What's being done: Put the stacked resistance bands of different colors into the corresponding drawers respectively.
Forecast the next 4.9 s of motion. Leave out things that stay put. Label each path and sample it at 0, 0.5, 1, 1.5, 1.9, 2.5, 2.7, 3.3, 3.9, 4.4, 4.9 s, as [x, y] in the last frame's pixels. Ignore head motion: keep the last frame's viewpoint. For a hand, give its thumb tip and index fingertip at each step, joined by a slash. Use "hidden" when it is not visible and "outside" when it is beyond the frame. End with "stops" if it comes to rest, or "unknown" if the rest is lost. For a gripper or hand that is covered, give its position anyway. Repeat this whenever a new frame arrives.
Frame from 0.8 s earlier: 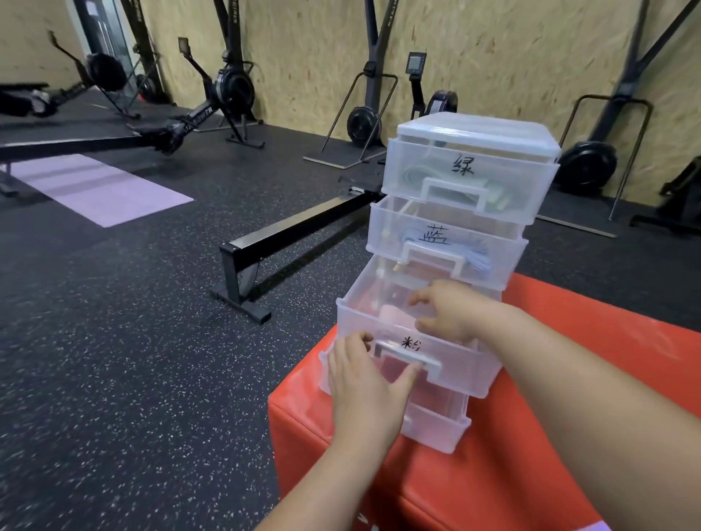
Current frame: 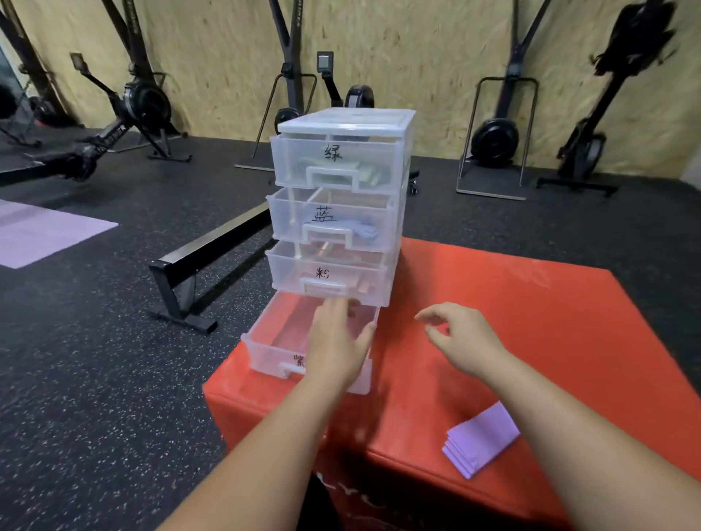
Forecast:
stack of purple resistance bands: [482, 438] [482, 438] [483, 436] [469, 433] [442, 407] [355, 334] [340, 329] [326, 347] [334, 327] stops
clear drawer labeled 紫 (purple): [298, 343] [298, 343] [298, 343] [298, 343] [298, 343] [302, 349] [305, 349] [312, 347] [310, 345] [322, 328] [327, 323]
left hand: [372, 326]/[358, 309] [454, 433]/[449, 409] [465, 434]/[463, 414] [465, 410]/[467, 405] [432, 382]/[427, 385] [313, 384]/[290, 373] [290, 391]/[267, 379] [292, 375]/[264, 364] [298, 363]/[269, 358] [306, 361]/[287, 331] [261, 331]/[236, 291]
right hand: [431, 334]/[417, 322] [517, 427]/[521, 404] [517, 428]/[521, 419] [491, 424]/[490, 401] [449, 406]/[445, 390] [345, 322]/[338, 321] [322, 316]/[315, 316] [314, 346]/[305, 334] [341, 357]/[342, 341] [358, 334]/[363, 317] [356, 325]/[363, 297]

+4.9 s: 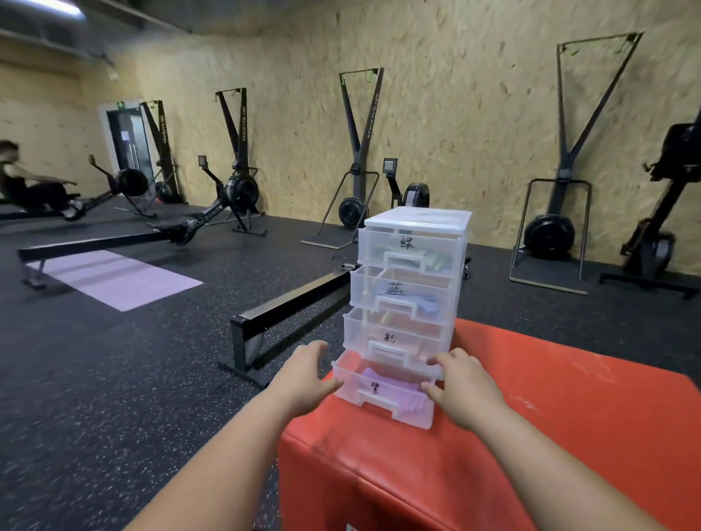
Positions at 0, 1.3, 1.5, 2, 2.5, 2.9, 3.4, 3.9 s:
clear drawer labeled 紫 (purple): [386, 388] [386, 388] [386, 388] [386, 388] [386, 388] [386, 388] [386, 388] [399, 349]
clear drawer labeled 粉 (pink): [393, 337] [393, 337] [393, 337] [393, 337] [393, 331] [404, 317] stops
left hand: [343, 377]/[325, 342] [377, 247]/[372, 213] stops
right hand: [421, 383]/[427, 360] [415, 267]/[416, 257] [417, 287]/[413, 278] [413, 313]/[417, 290] [402, 362]/[399, 348] [406, 345]/[411, 321] [386, 407]/[382, 394] [410, 376]/[408, 353]

